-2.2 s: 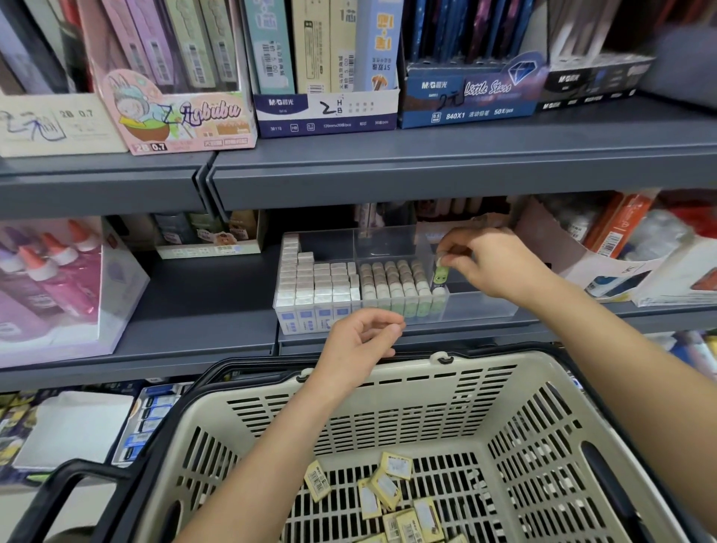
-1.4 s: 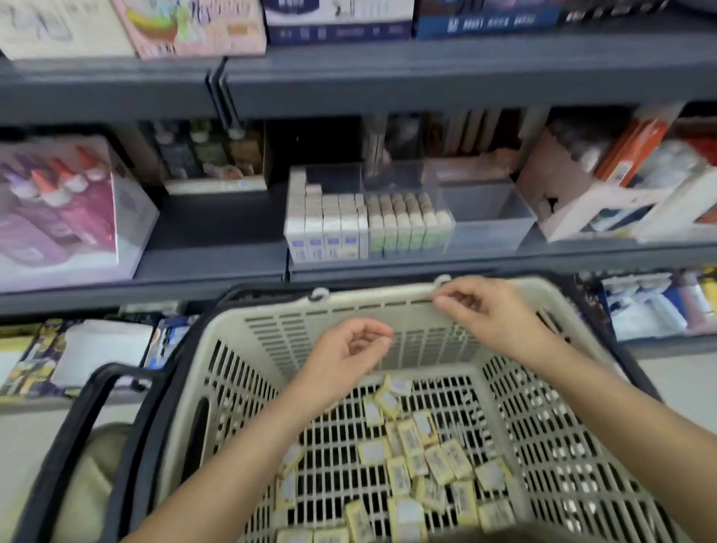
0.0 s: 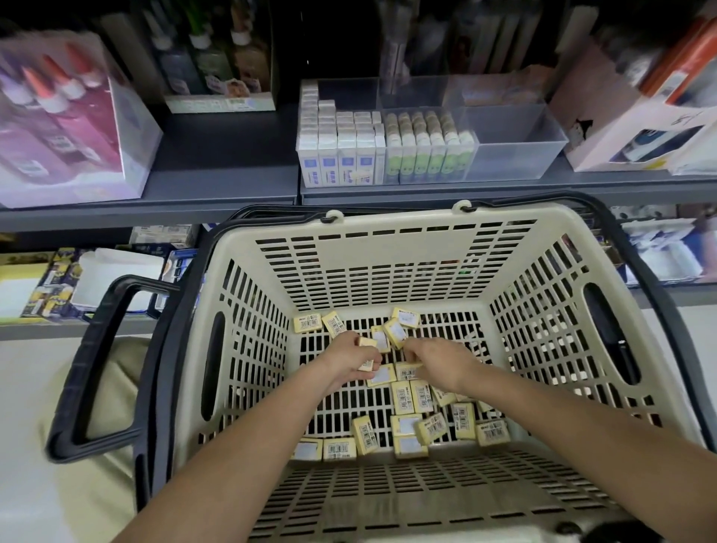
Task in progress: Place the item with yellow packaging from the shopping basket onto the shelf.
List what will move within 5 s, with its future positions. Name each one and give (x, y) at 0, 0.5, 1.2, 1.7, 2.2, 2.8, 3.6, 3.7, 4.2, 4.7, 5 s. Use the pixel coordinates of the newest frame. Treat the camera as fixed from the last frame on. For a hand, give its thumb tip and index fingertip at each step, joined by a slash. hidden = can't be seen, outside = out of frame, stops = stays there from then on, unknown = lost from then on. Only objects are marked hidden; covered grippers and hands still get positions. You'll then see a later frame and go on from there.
yellow-wrapped eraser: (459, 384) (459, 384) (459, 384) (445, 349) (429, 310) (498, 129) hidden hidden hidden (479, 172) (479, 169)
yellow-wrapped eraser: (409, 371) (400, 366) (387, 358) (382, 355) (399, 294) (437, 148) (433, 160) (432, 160) (434, 161) (433, 161) (438, 155)
yellow-wrapped eraser: hidden (375, 343) (372, 356) (369, 337) (379, 287) (409, 148) (408, 161) (408, 162) (409, 163) (409, 162) (413, 156)
left hand: (382, 355)/(367, 338) (388, 347)/(385, 343) (399, 344)/(395, 335) (397, 347)/(385, 331) (413, 297)/(402, 275) (445, 165)/(426, 139) (442, 173)/(423, 149) (443, 174)/(424, 150) (444, 174)/(426, 151) (444, 174)/(426, 151) (450, 167)/(432, 145)
right hand: (414, 368)/(406, 357) (403, 373)/(407, 359) (394, 345)/(395, 336) (456, 394)/(427, 372) (431, 303)/(425, 301) (501, 126)/(498, 122) (456, 176)/(452, 130) (458, 175)/(451, 134) (462, 178)/(450, 137) (463, 172)/(451, 130) (458, 141)/(444, 125)

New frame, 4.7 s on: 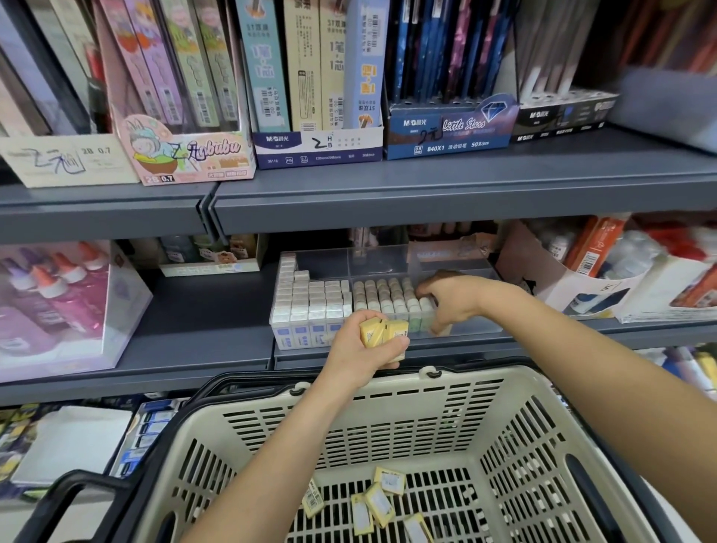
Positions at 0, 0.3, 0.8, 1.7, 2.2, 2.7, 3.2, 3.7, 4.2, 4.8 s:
yellow-wrapped eraser: (395, 330) (398, 326) (457, 282) (447, 296) (442, 304) stops
yellow-wrapped eraser: (373, 331) (376, 327) (399, 328) (414, 335) (439, 293) stops
yellow-wrapped eraser: hidden hidden (379, 322) (386, 327) (397, 326) (402, 327) (461, 270) (437, 292) stops
left hand: (407, 341)/(389, 319) (411, 336)/(393, 315) (402, 332)/(400, 309) (405, 327)/(405, 317) (403, 331)/(407, 319) (410, 335)/(414, 319) (403, 357)/(407, 347) (396, 384)/(397, 365) (388, 477)/(389, 455) outside
right hand: (427, 331)/(414, 289) (415, 314)/(402, 298) (465, 278)/(462, 271) (418, 317)/(412, 317) (444, 287)/(437, 285) (411, 312)/(405, 305) (471, 263)/(466, 260) (442, 289)/(433, 285) (416, 439)/(416, 441) outside

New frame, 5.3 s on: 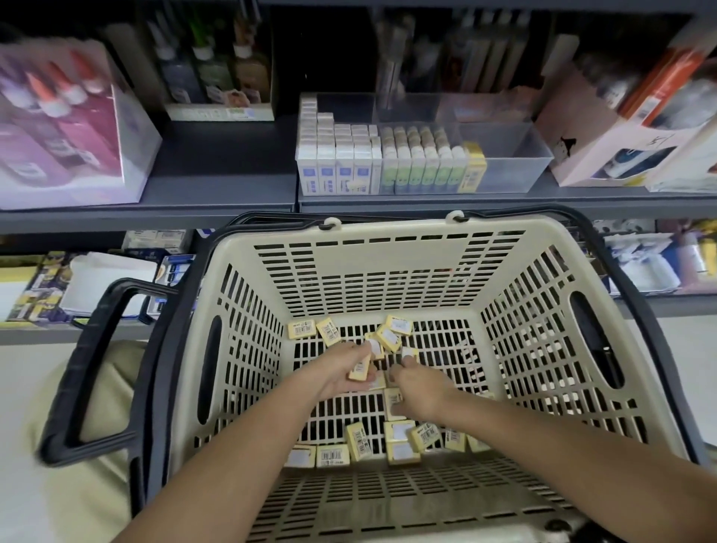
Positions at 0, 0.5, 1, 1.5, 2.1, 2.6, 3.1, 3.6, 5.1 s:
yellow-wrapped eraser: hidden hidden hidden hidden hidden (392, 399) (392, 399) (387, 337) (513, 122)
yellow-wrapped eraser: (423, 436) (423, 436) (423, 436) (423, 436) (423, 436) (400, 386) (360, 349) (368, 352) (415, 165)
yellow-wrapped eraser: hidden hidden (369, 376) (370, 375) (382, 379) (378, 372) (357, 371) (382, 377) (443, 169)
yellow-wrapped eraser: (393, 403) (375, 355) (346, 343) (356, 372) (367, 378) hidden hidden hidden hidden
yellow-wrapped eraser: (360, 366) (366, 378) (341, 363) hidden hidden hidden hidden hidden hidden
left hand: (373, 350)/(373, 355) (390, 368)/(390, 365) (360, 357)/(357, 340) (381, 350)/(383, 360) (397, 349)/(395, 367) (400, 372)/(394, 363) (377, 370)/(360, 340) (393, 366)/(390, 357) (449, 181)/(430, 153)
right hand: (392, 405)/(394, 381) (381, 365)/(382, 356) (380, 379)/(375, 358) (369, 355)/(377, 360) (436, 431)/(423, 420) (405, 380)/(403, 372) (406, 387)/(380, 371) (389, 363)/(392, 350) (516, 125)/(520, 118)

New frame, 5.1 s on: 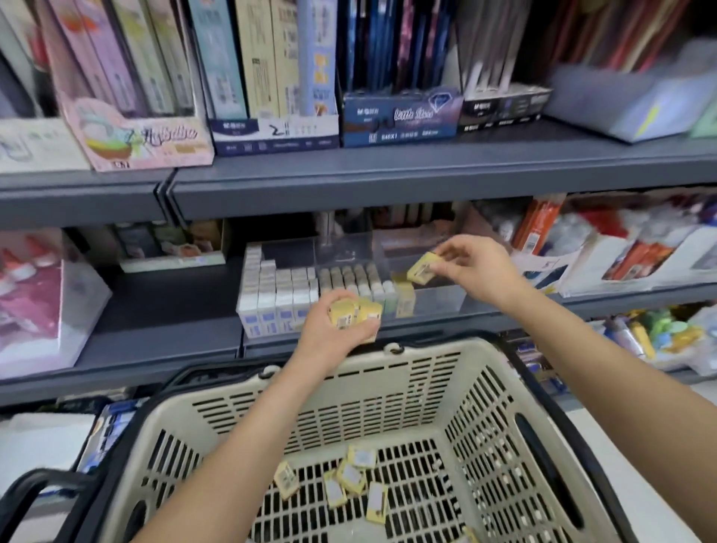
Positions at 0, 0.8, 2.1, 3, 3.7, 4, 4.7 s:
yellow-wrapped eraser: (423, 268) (397, 268) stops
yellow-wrapped eraser: (345, 310) (339, 318) (424, 294) (423, 302) stops
yellow-wrapped eraser: (369, 315) (364, 320) (374, 317) (424, 257) (419, 286) stops
yellow-wrapped eraser: hidden hidden (355, 309) (360, 325) (353, 308) (359, 311) (425, 271)
yellow-wrapped eraser: hidden hidden hidden hidden (361, 331) (367, 331) (374, 313)
left hand: (378, 321)/(359, 297) (372, 325)/(356, 302) (370, 321)/(369, 297) (372, 295)/(377, 300) (368, 314)/(371, 302) (380, 312)/(376, 305) (379, 319)/(385, 303)
right hand: (429, 266)/(431, 259) (398, 265)/(398, 254) (428, 281)/(423, 283) (431, 257)/(428, 248) (407, 267)/(402, 268) (369, 303)/(354, 293) (433, 266)/(422, 262)

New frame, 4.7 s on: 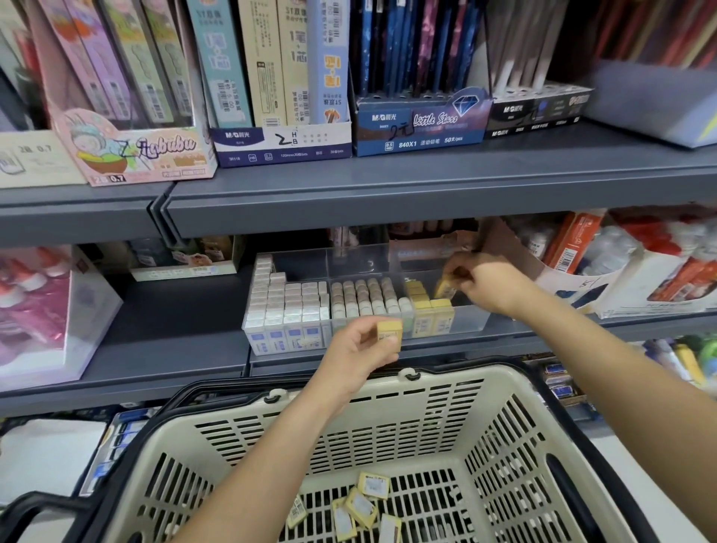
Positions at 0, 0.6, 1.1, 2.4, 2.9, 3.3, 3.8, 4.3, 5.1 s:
yellow-wrapped eraser: (389, 333) (392, 335) (445, 277) (434, 289) stops
yellow-wrapped eraser: (343, 518) (343, 518) (343, 518) (343, 518) (343, 518) (343, 518) (342, 514) (342, 509) (423, 392)
bunch of yellow-wrapped erasers: hidden hidden hidden (360, 503) (361, 522) (356, 515) (308, 517) (311, 525) (356, 383)
left hand: (394, 340)/(401, 322) (402, 344)/(405, 324) (407, 377)/(395, 365) (278, 530)/(308, 482) (287, 519)/(302, 490) (325, 517)/(318, 519) (324, 504)/(315, 494) (322, 516)/(319, 496) (369, 386)/(361, 355)
right hand: (454, 281)/(442, 275) (392, 323)/(390, 319) (463, 272)/(449, 264) (361, 519)/(367, 480) outside/(358, 502) (339, 535)/(368, 523) (336, 527)/(331, 499) (331, 537)/(331, 488) (428, 398)/(419, 383)

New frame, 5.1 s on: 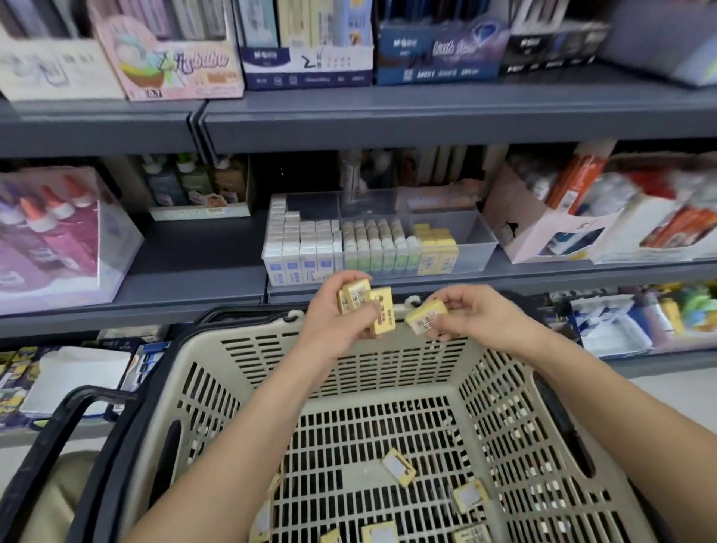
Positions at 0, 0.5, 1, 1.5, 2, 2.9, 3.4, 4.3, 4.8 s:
yellow-wrapped eraser: (426, 317) (458, 205) (439, 228) stops
yellow-wrapped eraser: (398, 467) (398, 467) (398, 467) (398, 467) (403, 476) (381, 371) (457, 227) (466, 256) hidden
bunch of yellow-wrapped erasers: (366, 305) (376, 273) (378, 276) (363, 309) (336, 390) (346, 364) (383, 272) (404, 268) (429, 259)
left hand: (378, 308)/(372, 280) (387, 278)/(384, 250) (388, 280)/(384, 251) (373, 322)/(370, 290) (347, 394)/(344, 366) (361, 365)/(355, 340) (396, 276)/(389, 249) (415, 270)/(411, 248) (445, 260)/(439, 240)
right hand: (430, 321)/(423, 309) (465, 204)/(458, 198) (444, 225)/(440, 225) (420, 274)/(413, 264) (384, 467)/(376, 433) (382, 369)/(380, 361) (467, 229)/(468, 223) (466, 235)/(454, 232) (441, 260)/(437, 245)

